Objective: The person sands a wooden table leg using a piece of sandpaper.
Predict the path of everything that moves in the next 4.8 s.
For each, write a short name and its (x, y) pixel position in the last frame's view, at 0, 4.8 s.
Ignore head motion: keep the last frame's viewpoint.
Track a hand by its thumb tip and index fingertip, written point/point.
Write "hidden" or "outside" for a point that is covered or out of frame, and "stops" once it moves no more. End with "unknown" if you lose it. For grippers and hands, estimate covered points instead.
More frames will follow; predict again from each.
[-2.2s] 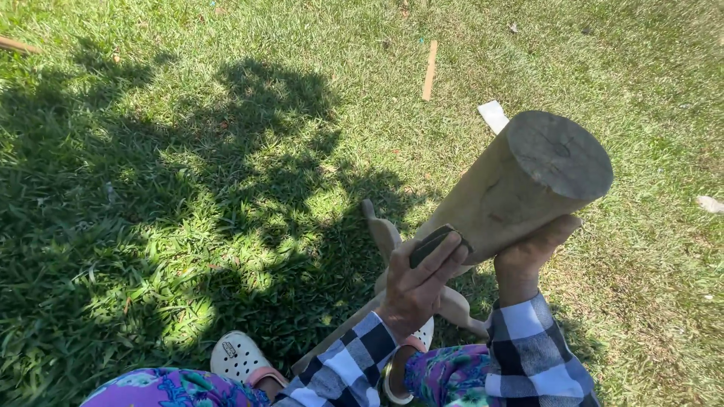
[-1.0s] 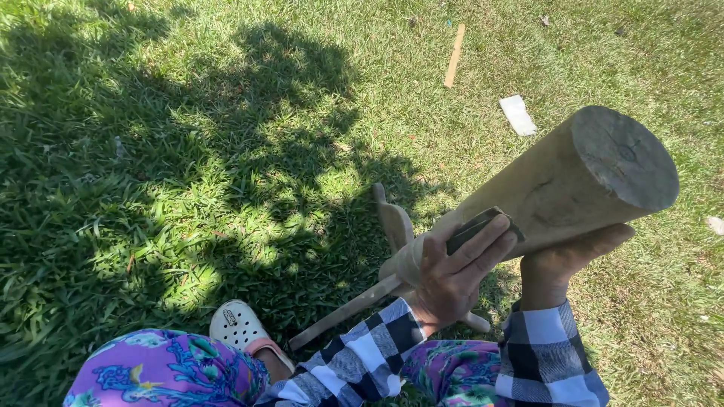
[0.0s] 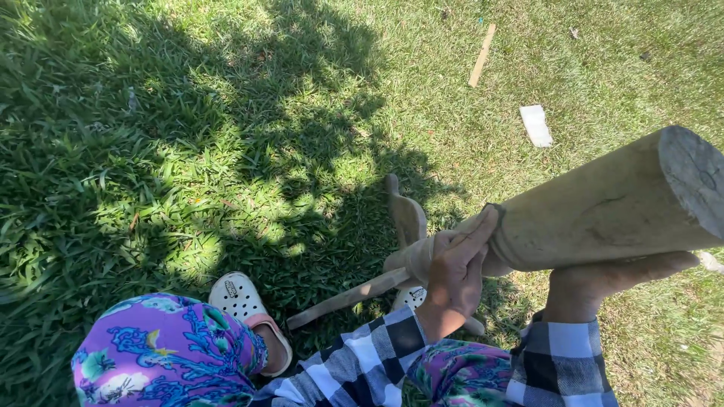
dark folded sandpaper: (489, 226) (481, 265)
left hand: (485, 244)/(496, 214) (490, 213)/(492, 223)
right hand: (683, 272)/(675, 200) (675, 159)/(677, 133)

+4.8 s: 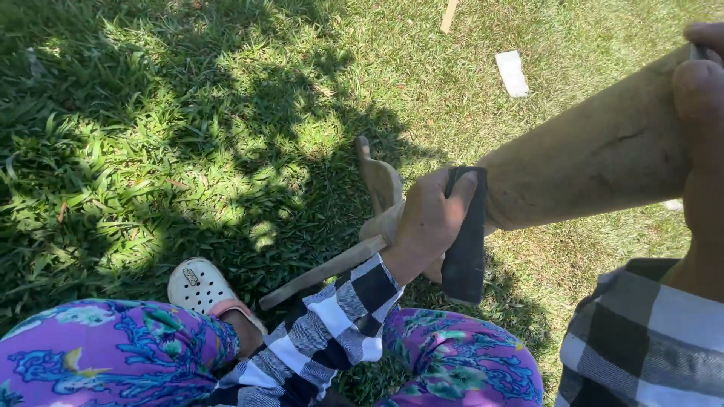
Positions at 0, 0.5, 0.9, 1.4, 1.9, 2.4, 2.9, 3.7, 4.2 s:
wooden pedestal table leg with three feet: (523, 181) (520, 181) (517, 181) (515, 180) (509, 187) (505, 188) stops
dark folded sandpaper: (466, 235) (461, 236) (475, 231) (471, 208) (469, 208) (469, 231) (467, 232) (469, 226) (470, 240)
left hand: (474, 177)/(477, 188) (467, 182)/(455, 194) (477, 167)/(467, 177) (479, 150)/(469, 158) (471, 146)/(464, 153) (466, 164)/(460, 174) (466, 168)/(461, 175) (462, 162)/(456, 174) (465, 177)/(463, 179)

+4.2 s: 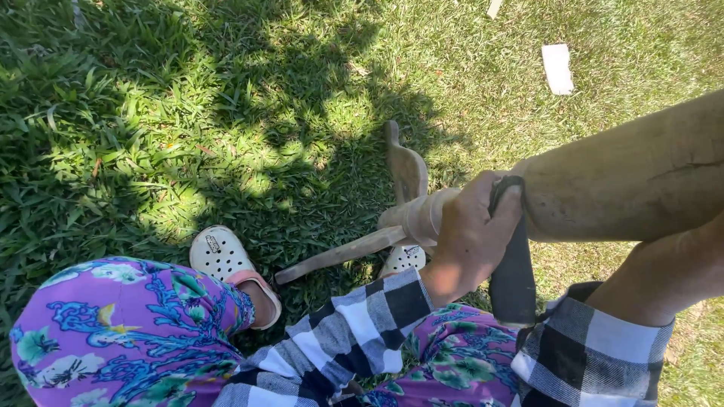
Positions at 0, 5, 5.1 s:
wooden pedestal table leg with three feet: (552, 196) (528, 174) (529, 176)
dark folded sandpaper: (512, 251) (475, 192) (475, 194)
left hand: (518, 184)/(513, 185) (493, 127)/(486, 131) (488, 135)/(485, 134)
right hand: outside (693, 200)/(684, 150) (694, 202)/(685, 148)

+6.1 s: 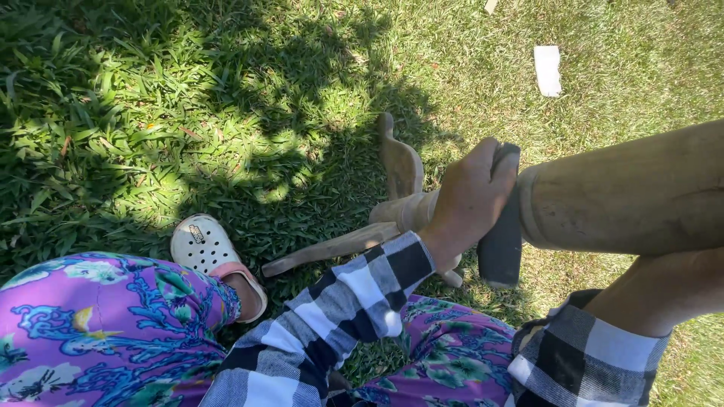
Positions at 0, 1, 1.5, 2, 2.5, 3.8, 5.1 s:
wooden pedestal table leg with three feet: (557, 203) (567, 207) (620, 220) (632, 238) (550, 197) (528, 185) (540, 181)
dark folded sandpaper: (503, 218) (473, 217) (524, 224) (551, 269) (448, 223) (467, 258) (486, 227)
left hand: (518, 156)/(503, 168) (499, 164)/(492, 171) (568, 165)/(575, 165) (590, 213)/(597, 218) (465, 166)/(474, 169) (489, 196)/(482, 182) (507, 154)/(497, 154)
right hand: outside (609, 228)/outside (611, 239)/outside (709, 305)/outside (623, 248)/(668, 169) (628, 231)/(699, 190) (637, 218)/(703, 188)

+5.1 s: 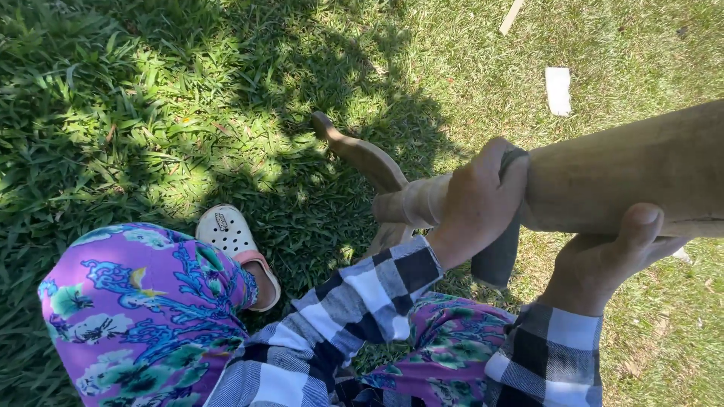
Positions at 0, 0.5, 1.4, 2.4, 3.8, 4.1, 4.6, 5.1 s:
wooden pedestal table leg with three feet: (554, 187) (557, 188) (558, 188) (559, 188) (559, 197) (563, 199) (551, 195) (545, 194)
dark folded sandpaper: (503, 226) (508, 218) (511, 222) (509, 215) (514, 295) (500, 343) (436, 259) (474, 250)
left hand: (524, 161)/(515, 161) (527, 156)/(519, 156) (529, 156)/(519, 152) (533, 147)/(522, 146) (541, 248)/(536, 234) (539, 302)/(531, 292) (454, 216)/(448, 219) (493, 205)/(491, 197)
right hand: (640, 218)/(704, 197) (645, 218)/(709, 196) (649, 219)/(707, 191) (652, 216)/(709, 195) (654, 230)/(708, 194) (657, 232)/(721, 193) (640, 236)/(700, 195) (642, 237)/(692, 195)

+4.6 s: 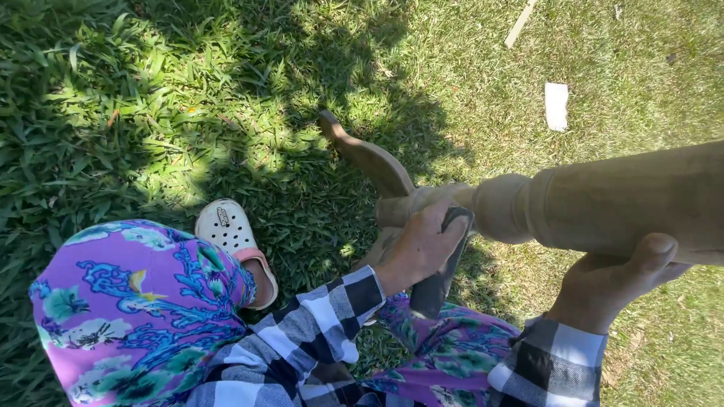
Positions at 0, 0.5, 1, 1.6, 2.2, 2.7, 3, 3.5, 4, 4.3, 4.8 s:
wooden pedestal table leg with three feet: (563, 207) (558, 206) (557, 204) (559, 202) (568, 203) (573, 202) (571, 199) (550, 217) (556, 232) stops
dark folded sandpaper: (442, 262) (485, 257) (499, 238) (503, 238) (518, 251) (526, 268) (516, 239) (432, 245) (482, 282) (477, 288) (536, 304)
left hand: (464, 221)/(456, 223) (508, 213)/(505, 205) (522, 182)/(512, 181) (525, 182)/(517, 181) (532, 203)/(524, 195) (543, 221)/(535, 211) (523, 179)/(517, 175) (456, 204)/(457, 201) (486, 267)/(489, 265) (473, 265)/(472, 258) (509, 317)/(556, 269)
right hand: (656, 254)/(710, 217) (656, 256)/(703, 216) (655, 246)/(699, 214) (651, 242)/(698, 219) (668, 243)/(709, 213) (674, 240)/(717, 211) (673, 238)/(710, 209) outside/(679, 258) (509, 295)/(508, 290) (521, 297)/(512, 298) (583, 311)/(569, 292)

